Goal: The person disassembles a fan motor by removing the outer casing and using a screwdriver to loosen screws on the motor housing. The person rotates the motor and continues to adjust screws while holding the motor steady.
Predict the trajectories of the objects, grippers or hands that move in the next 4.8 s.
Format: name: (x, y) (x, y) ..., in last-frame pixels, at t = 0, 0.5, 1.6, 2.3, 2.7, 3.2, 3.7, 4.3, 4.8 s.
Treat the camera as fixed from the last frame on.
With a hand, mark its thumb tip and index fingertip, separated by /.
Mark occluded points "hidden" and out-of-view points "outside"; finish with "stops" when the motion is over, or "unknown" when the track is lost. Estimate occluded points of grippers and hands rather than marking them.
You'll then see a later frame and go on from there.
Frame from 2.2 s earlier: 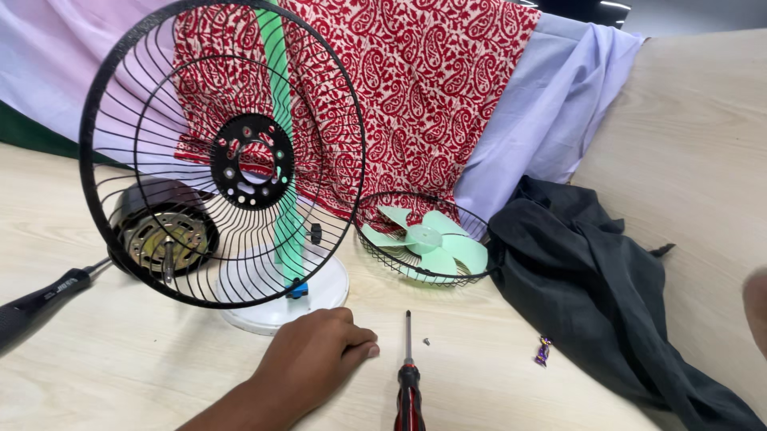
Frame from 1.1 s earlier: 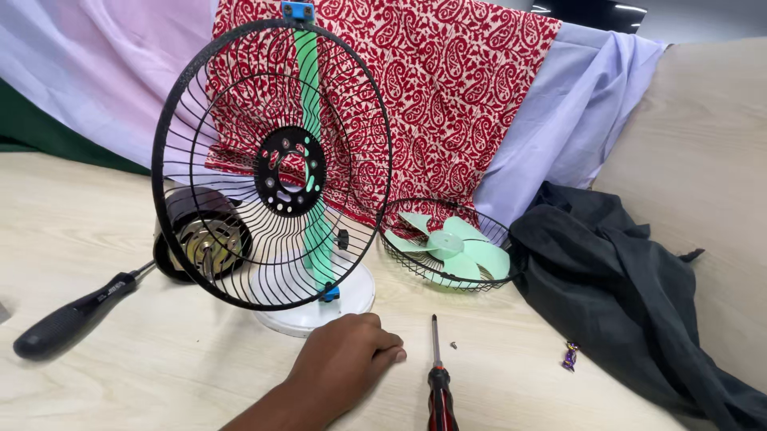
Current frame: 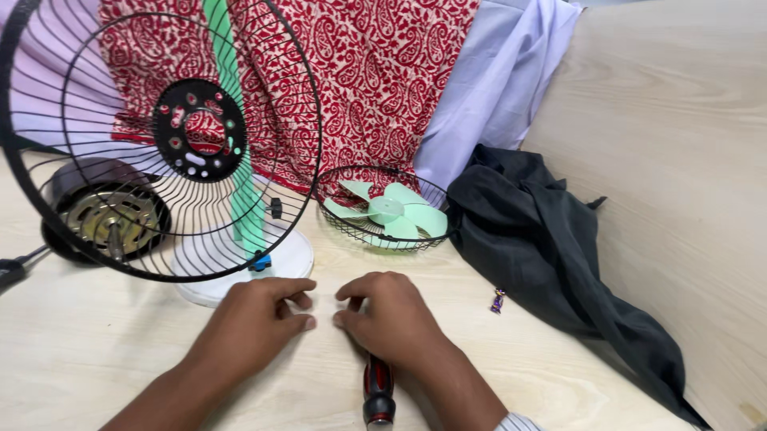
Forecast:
brass-coloured fan motor with shaft: (113, 221) (113, 221) (113, 221) (113, 221) (117, 227) (103, 212) (2, 298) outside outside
black plastic motor casing: (102, 201) (102, 201) (102, 201) (102, 201) (103, 207) (83, 204) outside (52, 381) (25, 399)
fan stand with black wire guard: (199, 131) (199, 131) (226, 136) (212, 130) (212, 130) (215, 130) (212, 138) stops
small metal screw: hidden (410, 267) (394, 288) (400, 293) stops
left hand: (319, 322)/(314, 282) (180, 337)/(145, 298) (185, 265)/(206, 282) (46, 251)/outside (112, 216)/(83, 157) (71, 192)/(57, 159) outside (100, 380)/(69, 284) (84, 391)/(30, 306)
right hand: (344, 317)/(346, 301) (412, 274)/(410, 260) (400, 291)/(397, 287) (381, 245)/(382, 231) (288, 256)/(287, 231) (277, 258)/(275, 231) (110, 360)/(95, 373) outside outside

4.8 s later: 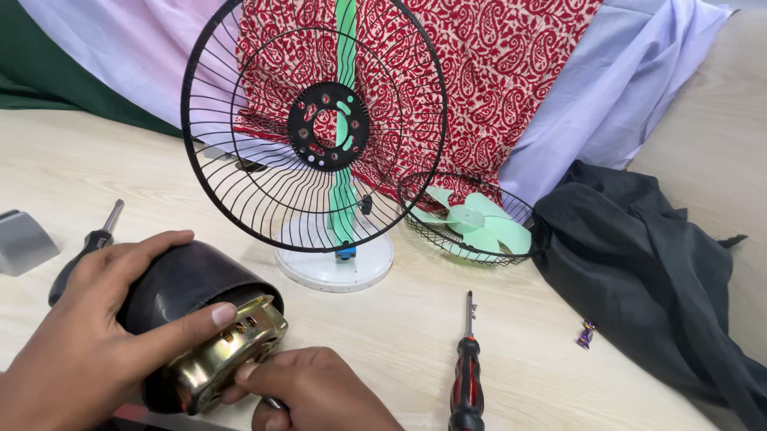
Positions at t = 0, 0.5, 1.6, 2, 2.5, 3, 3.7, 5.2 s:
brass-coloured fan motor with shaft: (224, 347) (252, 346) (342, 301) (358, 295) (374, 290) (387, 293) (400, 301) (386, 219)
black plastic motor casing: (192, 305) (201, 306) (181, 230) (176, 229) (167, 226) (335, 196) stops
left hand: (215, 318)/(183, 245) (225, 306)/(189, 248) (177, 212)/(184, 215) (178, 255)/(175, 250) (171, 267)/(157, 268) (294, 319)/(292, 290) (318, 292)/(332, 266) (383, 212)/(390, 209)
right hand: (246, 378)/(233, 406) (247, 400)/(266, 416) (348, 370)/(341, 370) (354, 363)/(354, 357) (362, 363)/(378, 362) (366, 372)/(368, 358) (376, 380)/(369, 356) (434, 233)/(429, 241)

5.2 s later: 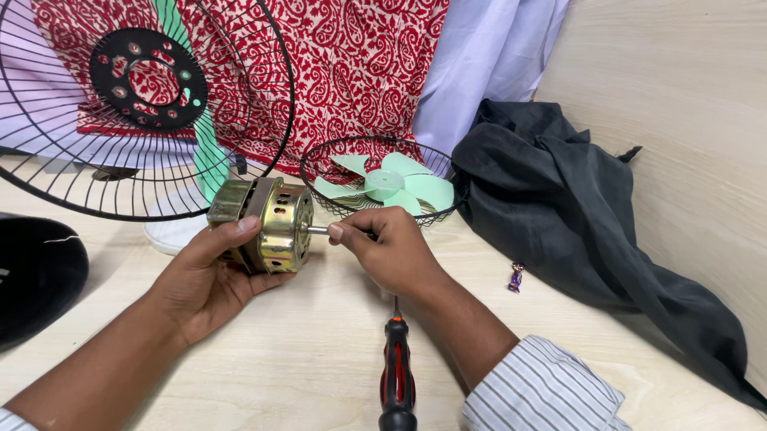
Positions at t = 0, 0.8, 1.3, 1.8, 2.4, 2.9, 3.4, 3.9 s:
brass-coloured fan motor with shaft: (262, 225) (274, 299) (261, 224) (267, 190) (248, 237) (250, 238) (273, 244) (269, 254)
left hand: (252, 219)/(276, 210) (275, 312)/(276, 273) (266, 241)/(264, 206) (271, 199)/(274, 174) (237, 233)/(262, 218) (233, 226)/(263, 219) (271, 256)/(267, 217) (267, 263)/(255, 216)
right hand: (329, 230)/(329, 239) (347, 293)/(346, 300) (346, 230)/(351, 238) (342, 220)/(347, 213) (334, 245)/(337, 238) (339, 251)/(338, 236) (349, 257)/(346, 249) (344, 263)/(341, 253)

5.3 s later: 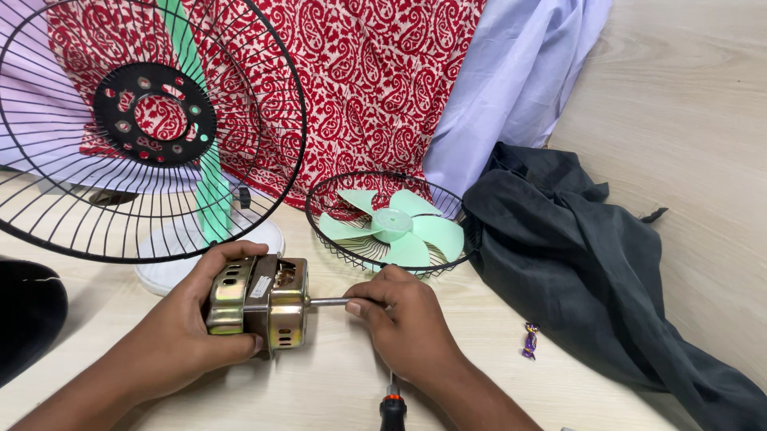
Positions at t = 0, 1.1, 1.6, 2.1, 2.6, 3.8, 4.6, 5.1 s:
small metal screw: hidden hidden hidden hidden (406, 342) (463, 325) (468, 332) hidden
small metal screw: hidden hidden hidden hidden (411, 332) (463, 320) (470, 324) (470, 324)
left hand: (257, 349)/(262, 258) (284, 331)/(265, 254) (273, 328)/(267, 246) (281, 331)/(258, 245) (235, 289)/(252, 260) (277, 333)/(257, 255) (278, 337)/(238, 263) (275, 331)/(242, 262)
right hand: (352, 307)/(348, 297) (356, 311)/(348, 290) (348, 310)/(349, 303) (359, 292)/(366, 267) (403, 264)/(403, 262) (460, 321)/(457, 315) (495, 292)/(489, 277) (339, 382)/(359, 316)

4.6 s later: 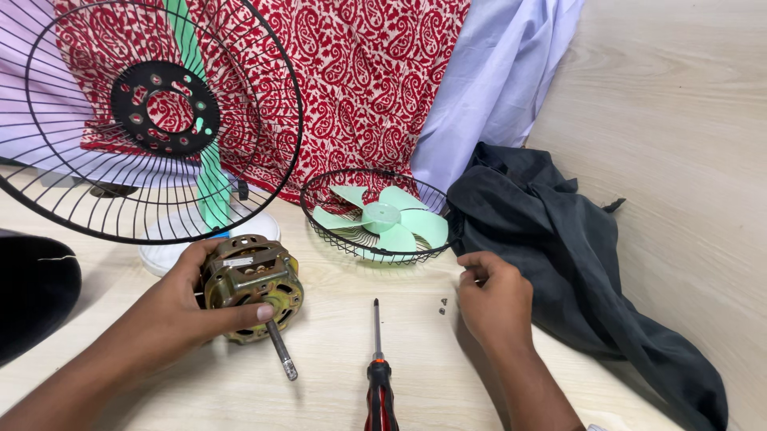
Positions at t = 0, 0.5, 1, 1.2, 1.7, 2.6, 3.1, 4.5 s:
brass-coloured fan motor with shaft: (252, 287) (248, 286) (254, 281) (255, 280) (240, 286) (237, 285) (231, 266) (278, 298)
red and black screwdriver: (379, 377) (379, 377) (383, 339) (392, 289) (355, 311) (388, 302) (390, 280) (366, 308)
left hand: (268, 314)/(230, 251) (265, 308)/(234, 250) (258, 316)/(228, 235) (239, 315)/(207, 222) (228, 274)/(190, 216) (261, 275)/(256, 243) (201, 242)/(217, 216) (259, 283)/(259, 250)
right hand: (466, 274)/(461, 262) (324, 349)/(343, 296) (367, 291)/(377, 263) (388, 229)/(368, 227) (334, 258)/(293, 249) (363, 267)/(340, 253) (373, 237)/(354, 225) (325, 288)/(320, 255)

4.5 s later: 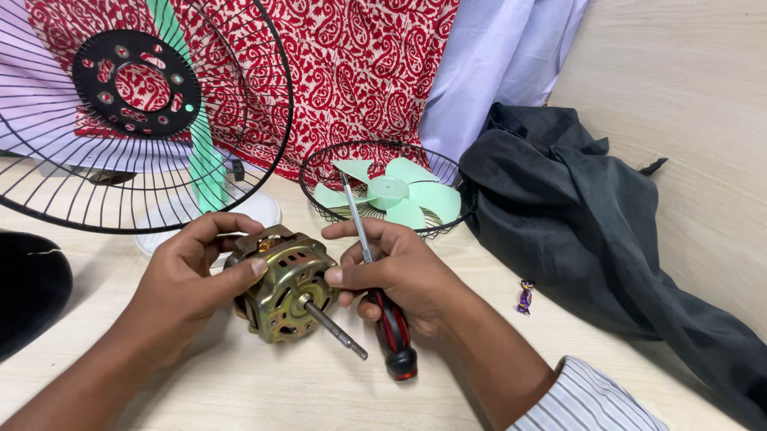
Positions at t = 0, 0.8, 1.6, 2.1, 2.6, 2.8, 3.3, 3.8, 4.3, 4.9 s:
brass-coloured fan motor with shaft: (283, 285) (268, 254) (263, 259) (264, 258) (265, 260) (266, 259) (266, 253) (263, 256) (268, 253) (268, 252)
red and black screwdriver: (379, 293) (376, 226) (375, 275) (375, 277) (376, 276) (378, 267) (373, 289) stops
left hand: (261, 270)/(261, 234) (297, 290)/(262, 219) (240, 273)/(242, 249) (250, 276)/(248, 256) (247, 275)/(248, 263) (252, 275)/(250, 258) (257, 278)/(271, 248) (258, 272)/(261, 237) (235, 263)/(230, 240) (224, 258)/(234, 237)
right hand: (331, 275)/(326, 237) (357, 242)/(355, 168) (348, 301)/(339, 271) (348, 304)/(338, 274) (357, 295)/(339, 278) (366, 282)/(346, 265) (367, 307)/(350, 269) (400, 290)/(397, 283) (394, 301)/(403, 280) (384, 322)/(401, 283)

